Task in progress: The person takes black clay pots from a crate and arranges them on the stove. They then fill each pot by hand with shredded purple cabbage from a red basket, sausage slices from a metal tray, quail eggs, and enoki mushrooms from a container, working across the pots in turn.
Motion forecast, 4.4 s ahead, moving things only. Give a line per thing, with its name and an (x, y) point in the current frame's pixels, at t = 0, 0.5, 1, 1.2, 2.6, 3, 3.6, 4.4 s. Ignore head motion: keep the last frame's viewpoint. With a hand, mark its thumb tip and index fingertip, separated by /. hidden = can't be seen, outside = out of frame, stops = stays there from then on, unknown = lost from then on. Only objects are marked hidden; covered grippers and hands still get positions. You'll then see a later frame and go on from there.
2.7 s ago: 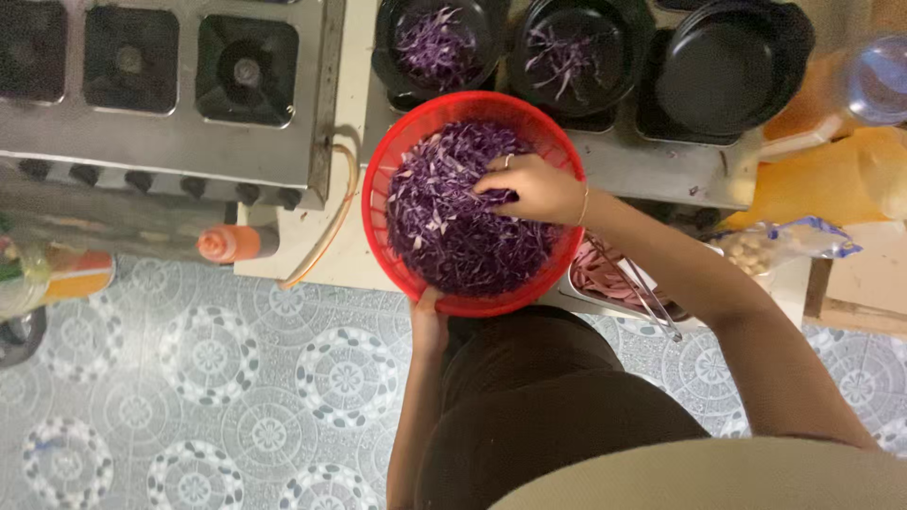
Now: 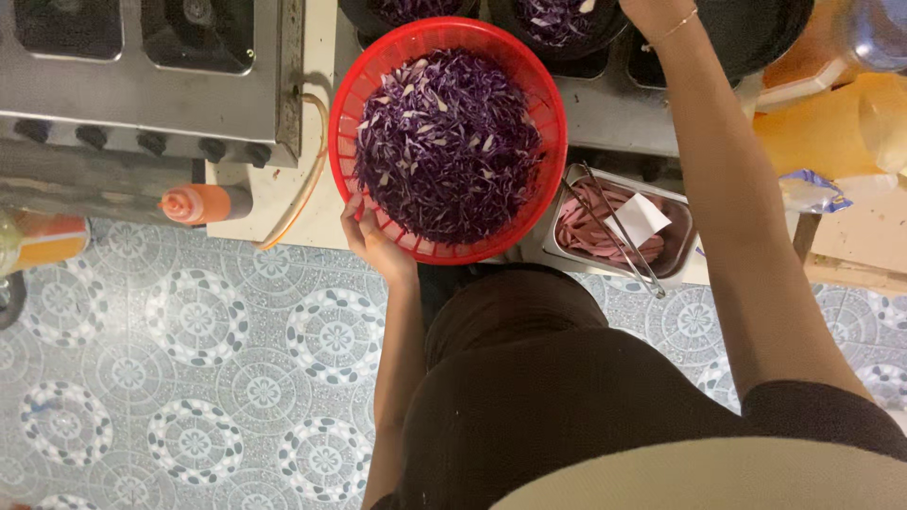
red basket of shredded purple cabbage: (448, 140) (445, 148) (446, 148) (444, 149) (442, 148) (447, 137) (439, 149) (433, 154)
left hand: (368, 210)/(361, 196) (360, 217)/(360, 204) (359, 218)/(358, 205) (358, 218)/(358, 206) (357, 214)/(359, 203) (362, 210)/(364, 199) (347, 219)/(352, 207) (342, 228)/(344, 214)

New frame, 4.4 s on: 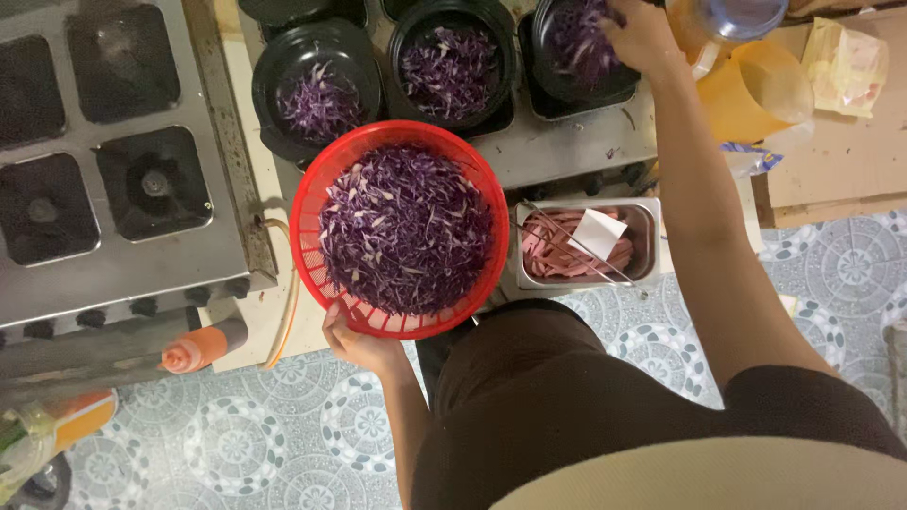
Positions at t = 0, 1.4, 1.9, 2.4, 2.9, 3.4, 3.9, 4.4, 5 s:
red basket of shredded purple cabbage: (400, 229) (401, 220) (458, 272) (792, 259) outside (887, 113) stops
white paper slip: (598, 234) (598, 234) (598, 234) (598, 234) (598, 234) (598, 234) (583, 220) (587, 228) (608, 238)
left hand: (339, 319)/(338, 306) (348, 303)/(321, 299) (361, 338)/(343, 317) (578, 280)/(585, 255) (628, 259)/(624, 243) (553, 293)/(547, 281) (543, 302)/(538, 289) (506, 261)/(508, 250) (574, 247)/(566, 233)

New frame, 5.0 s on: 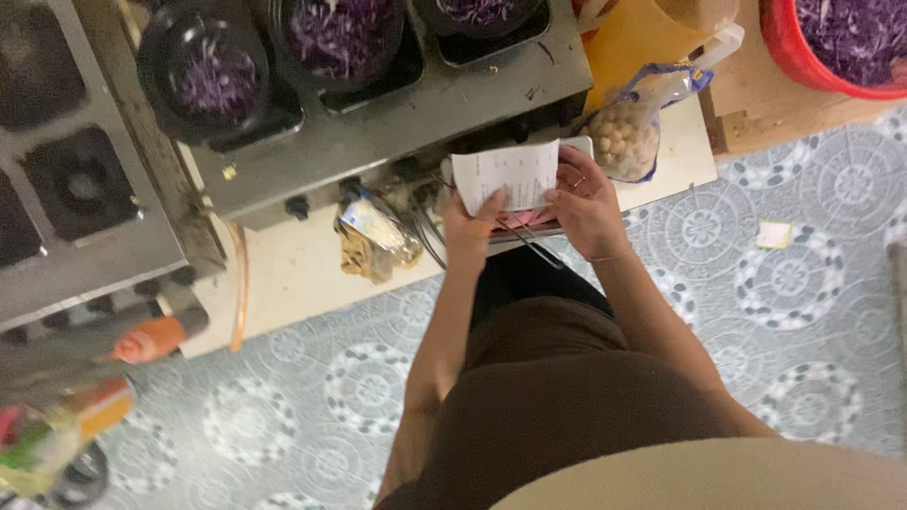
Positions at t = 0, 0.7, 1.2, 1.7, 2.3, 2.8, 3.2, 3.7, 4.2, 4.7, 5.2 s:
white paper slip: (506, 177) (401, 235) (389, 229) (389, 227) (402, 223) (396, 227) (407, 224) (391, 225) (372, 233) (368, 229) (397, 244)
handful of pink sausage slices: hidden hidden (518, 194) (545, 176) outside outside outside outside (353, 8) (338, 37) (326, 64)
left hand: (502, 193)/(497, 179) (405, 241)/(403, 234) (397, 234)/(397, 229) (396, 232)/(397, 227) (413, 228)/(412, 228) (409, 236)/(409, 234) (412, 230)/(412, 227) (406, 231)/(402, 231) (395, 244)/(395, 237) (392, 239)/(391, 233) (406, 252)/(406, 244)
right hand: (549, 193)/(553, 150) (524, 214)/(507, 189) (528, 214)/(510, 197) (557, 188)/(552, 167) outside outside outside outside outside outside (509, 168)/(506, 158)

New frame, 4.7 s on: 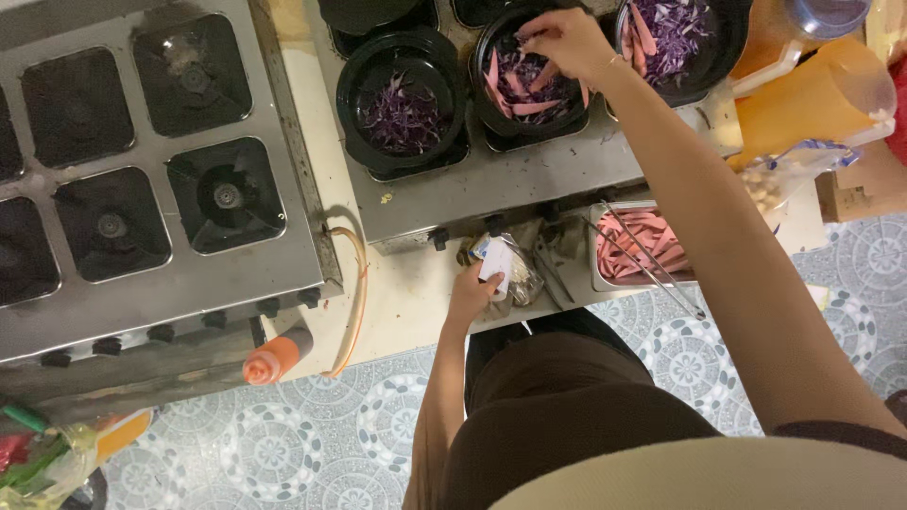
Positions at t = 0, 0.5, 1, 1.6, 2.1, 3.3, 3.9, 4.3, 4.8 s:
white paper slip: (496, 264) (512, 280) (504, 300) (495, 322) (494, 314) (440, 280) (436, 299) stops
handful of pink sausage slices: (524, 88) (513, 109) stops
handful of pink sausage slices: hidden hidden hidden (624, 230) (668, 219) (437, 95) (417, 121) stops
left hand: (501, 274)/(495, 268) (508, 287)/(503, 280) (499, 278)/(487, 263) (481, 311)/(447, 302) (470, 309)/(464, 307) (432, 288)/(427, 284) (432, 292)/(423, 303) (510, 270)/(494, 278) (675, 239)/(663, 237)
right hand: (534, 39)/(523, 31) (620, 215)/(614, 206) (621, 243)/(620, 226) (613, 231)/(614, 219) (661, 205)/(658, 208) (441, 46)/(441, 66) (604, 132)/(590, 134) (747, 224)/(745, 216) (757, 169)/(784, 148)

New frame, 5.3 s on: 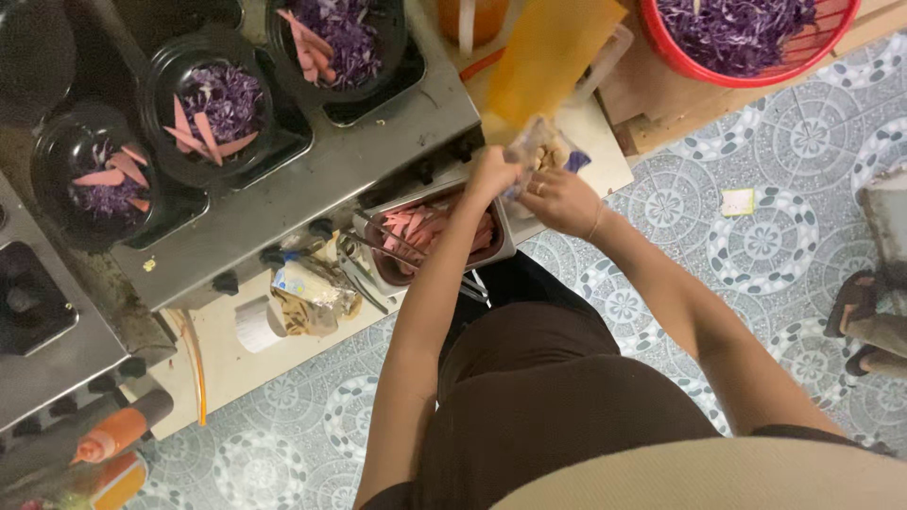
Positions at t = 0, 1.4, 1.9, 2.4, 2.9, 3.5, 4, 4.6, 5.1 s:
clear and blue plastic bag of quail eggs: (546, 159) (550, 184) (547, 181) (545, 181) (531, 197) (503, 170) stops
handful of quail eggs: hidden hidden hidden hidden (544, 185) (462, 38) (356, 0) outside (256, 80)
left hand: (525, 158)/(513, 154) (530, 158)/(523, 152) (523, 145)/(518, 146) (530, 148)/(529, 138) (524, 130)/(517, 140) (484, 136)/(484, 134) (407, 184)/(409, 177) (410, 197)/(412, 187) (372, 222)/(381, 211)
right hand: (533, 201)/(525, 196) (495, 173)/(490, 160) (511, 181)/(502, 175) (507, 170)/(500, 165) (533, 151)/(528, 165) (462, 9)/outside outside outside (261, 38)/(261, 32)

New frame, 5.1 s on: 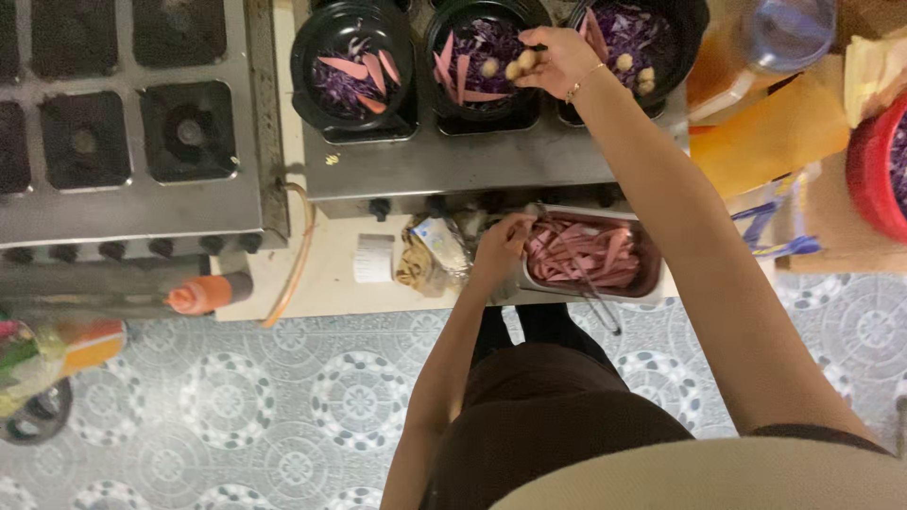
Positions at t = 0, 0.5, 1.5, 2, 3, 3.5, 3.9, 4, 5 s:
clear and blue plastic bag of quail eggs: (772, 227) (772, 227) (726, 273) (754, 279) (723, 286) (739, 298) (740, 299) (740, 294) (749, 272)
handful of quail eggs: (519, 64) (486, 102) stops
handful of quail eggs: hidden hidden hidden hidden (690, 255) (701, 281) (724, 278) (737, 279) (544, 99)
left hand: (527, 225)/(535, 220) (600, 250)/(590, 257) (703, 236)/(692, 235) (713, 234)/(704, 229) (711, 233)/(699, 232) (709, 241)/(701, 238) (712, 244)/(704, 241) (711, 244)/(703, 241) (470, 234)/(474, 236)
right hand: (529, 32)/(521, 27) (803, 169)/(790, 160) (649, 256)/(640, 246) (708, 209)/(694, 213) (689, 231)/(674, 231) (701, 250)/(687, 256) (727, 255)/(711, 253) (737, 254)/(723, 254) (513, 89)/(521, 88)

